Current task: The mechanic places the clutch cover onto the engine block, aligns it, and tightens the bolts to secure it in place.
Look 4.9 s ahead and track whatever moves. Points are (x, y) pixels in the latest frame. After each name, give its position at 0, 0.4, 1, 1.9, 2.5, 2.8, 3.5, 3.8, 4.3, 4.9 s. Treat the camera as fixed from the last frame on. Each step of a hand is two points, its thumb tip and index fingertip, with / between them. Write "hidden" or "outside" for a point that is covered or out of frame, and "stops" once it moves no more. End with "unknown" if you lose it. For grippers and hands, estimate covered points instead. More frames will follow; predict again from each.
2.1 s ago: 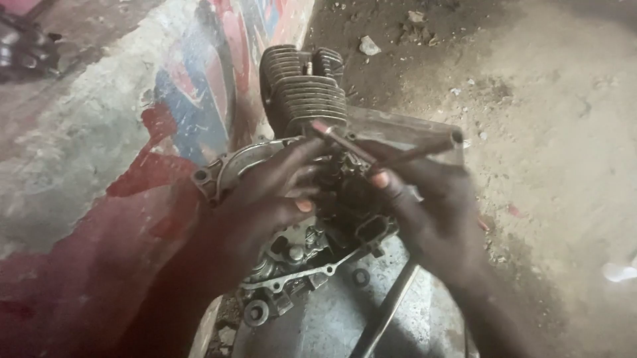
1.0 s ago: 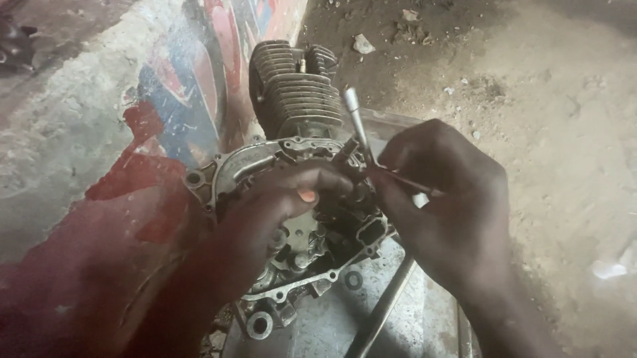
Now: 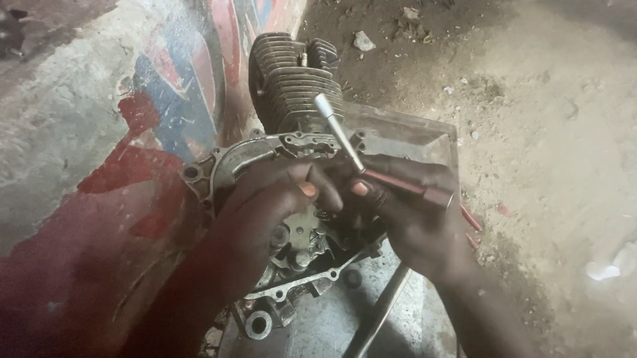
three-way Y socket wrench: (362, 172) (366, 177) (361, 168) (368, 174) (378, 174) (374, 173) (357, 174) (362, 174) (365, 168) (361, 182)
left hand: (299, 195)/(330, 216) (306, 185)/(331, 219) (296, 184)/(347, 183) (296, 190)/(333, 206) (292, 190)/(332, 206) (297, 184)/(338, 214) (297, 186)/(334, 208) (291, 184)/(335, 209) (292, 186)/(330, 210) (294, 181)/(333, 207)
right hand: (357, 183)/(340, 175) (345, 189)/(356, 176) (343, 185)/(340, 176) (355, 185)/(345, 176) (354, 188)/(338, 175) (346, 183)/(348, 177) (355, 190)/(349, 182) (343, 191)/(356, 180) (359, 183)/(341, 176) (344, 195)/(332, 173)

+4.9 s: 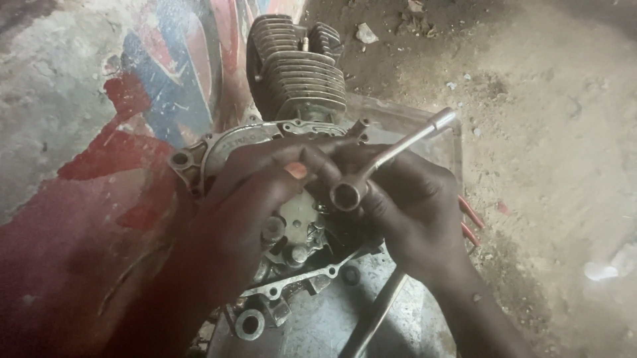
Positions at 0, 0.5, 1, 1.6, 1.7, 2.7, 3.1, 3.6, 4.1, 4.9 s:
three-way Y socket wrench: (366, 173) (381, 170) (399, 170) (383, 165) (380, 161) (364, 149) (374, 157) (382, 149) (378, 158) (389, 152)
left hand: (297, 171)/(337, 199) (288, 172)/(343, 170) (294, 170)/(342, 171) (300, 166)/(353, 174) (291, 164)/(347, 160) (290, 161)/(345, 155) (293, 166)/(348, 167) (294, 170)/(349, 163) (297, 169)/(353, 178) (293, 160)/(350, 164)
right hand: (348, 186)/(336, 164) (350, 185)/(355, 170) (360, 180)/(346, 169) (347, 176)/(333, 166) (346, 177)/(327, 169) (356, 171)/(329, 166) (356, 173)/(344, 166) (359, 177)/(337, 164) (352, 175)/(351, 172) (359, 164)/(364, 160)

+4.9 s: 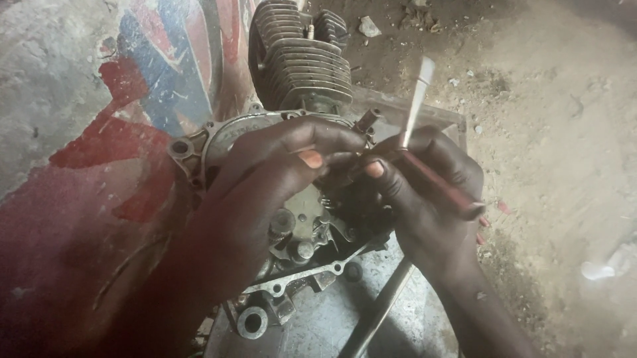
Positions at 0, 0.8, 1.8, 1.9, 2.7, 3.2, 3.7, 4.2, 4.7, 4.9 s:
three-way Y socket wrench: (402, 150) (392, 159) (403, 157) (406, 158) (392, 183) (401, 178) (430, 187) (408, 182) (405, 179) (394, 184)
left hand: (308, 156)/(363, 161) (301, 167)/(351, 164) (303, 174)/(355, 170) (300, 184)/(351, 173) (326, 184)/(359, 174) (336, 190)/(365, 173) (346, 184)/(371, 184) (322, 201)/(365, 185) (327, 196)/(364, 175) (332, 194)/(370, 177)
right hand: (371, 161)/(376, 158) (366, 175)/(373, 160) (373, 172)/(374, 168) (385, 176)/(361, 168) (385, 202)/(354, 184) (382, 196)/(376, 183) (402, 199)/(366, 180) (381, 202)/(370, 194) (403, 195)/(358, 201) (376, 211)/(367, 182)

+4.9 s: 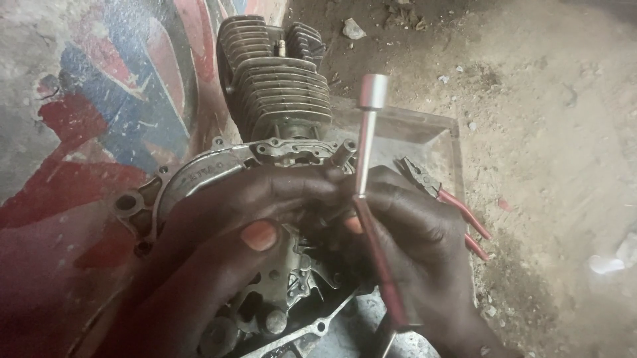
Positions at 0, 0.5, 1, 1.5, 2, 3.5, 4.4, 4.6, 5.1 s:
three-way Y socket wrench: (359, 198) (378, 177) (362, 184) (375, 174) (357, 181) (362, 167) (345, 184) (351, 179) (365, 177)
right hand: (343, 227)/(332, 198) (360, 202)/(335, 188) (348, 209)/(337, 196) (364, 197)/(328, 192) (343, 209)/(338, 192) (338, 186)/(331, 174) (336, 195)/(312, 176) (349, 200)/(312, 182) (338, 202)/(341, 194)

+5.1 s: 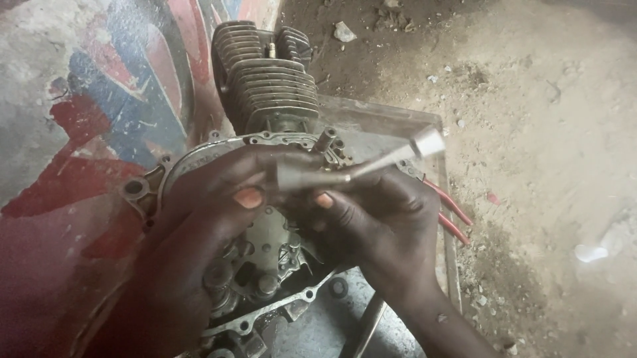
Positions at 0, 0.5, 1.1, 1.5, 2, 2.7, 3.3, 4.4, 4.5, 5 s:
three-way Y socket wrench: (347, 177) (339, 178) (354, 172) (341, 178) (354, 162) (367, 180) (348, 173) (357, 184) (366, 179) (345, 179)
left hand: (267, 191)/(313, 167) (267, 191)/(310, 166) (264, 187)/(310, 162) (252, 206)/(301, 196) (254, 195)/(312, 180) (249, 206)/(303, 184) (241, 198)/(303, 181) (247, 207)/(294, 187) (245, 195)/(302, 179) (249, 198)/(301, 181)
right hand: (322, 201)/(325, 193) (331, 199)/(309, 190) (327, 190)/(312, 180) (322, 199)/(315, 186) (344, 185)/(322, 171) (336, 189)/(321, 167) (329, 195)/(317, 187) (328, 198)/(337, 183) (336, 195)/(330, 173) (326, 199)/(326, 182)

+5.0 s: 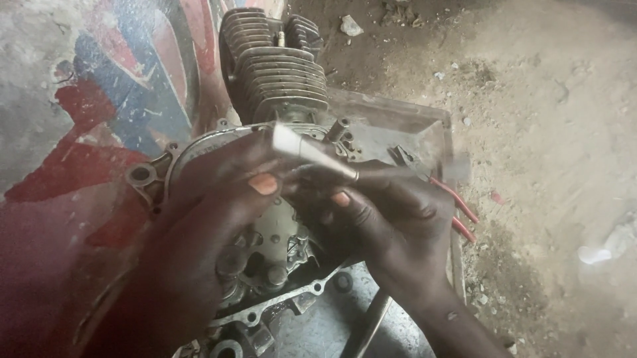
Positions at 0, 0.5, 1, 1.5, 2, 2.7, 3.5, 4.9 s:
three-way Y socket wrench: (356, 176) (364, 162) (353, 171) (364, 170) (367, 173) (376, 178) (358, 184) (350, 178)
left hand: (261, 194)/(314, 178) (255, 194)/(313, 174) (265, 193)/(310, 187) (256, 198)/(312, 168) (254, 193)/(316, 177) (249, 203)/(309, 183) (251, 200)/(291, 163) (288, 190)/(315, 164)
right hand: (337, 197)/(337, 179) (357, 188)/(330, 178) (343, 192)/(345, 183) (345, 188)/(323, 178) (342, 193)/(333, 198) (337, 191)/(328, 179) (333, 202)/(326, 195) (346, 198)/(317, 185)

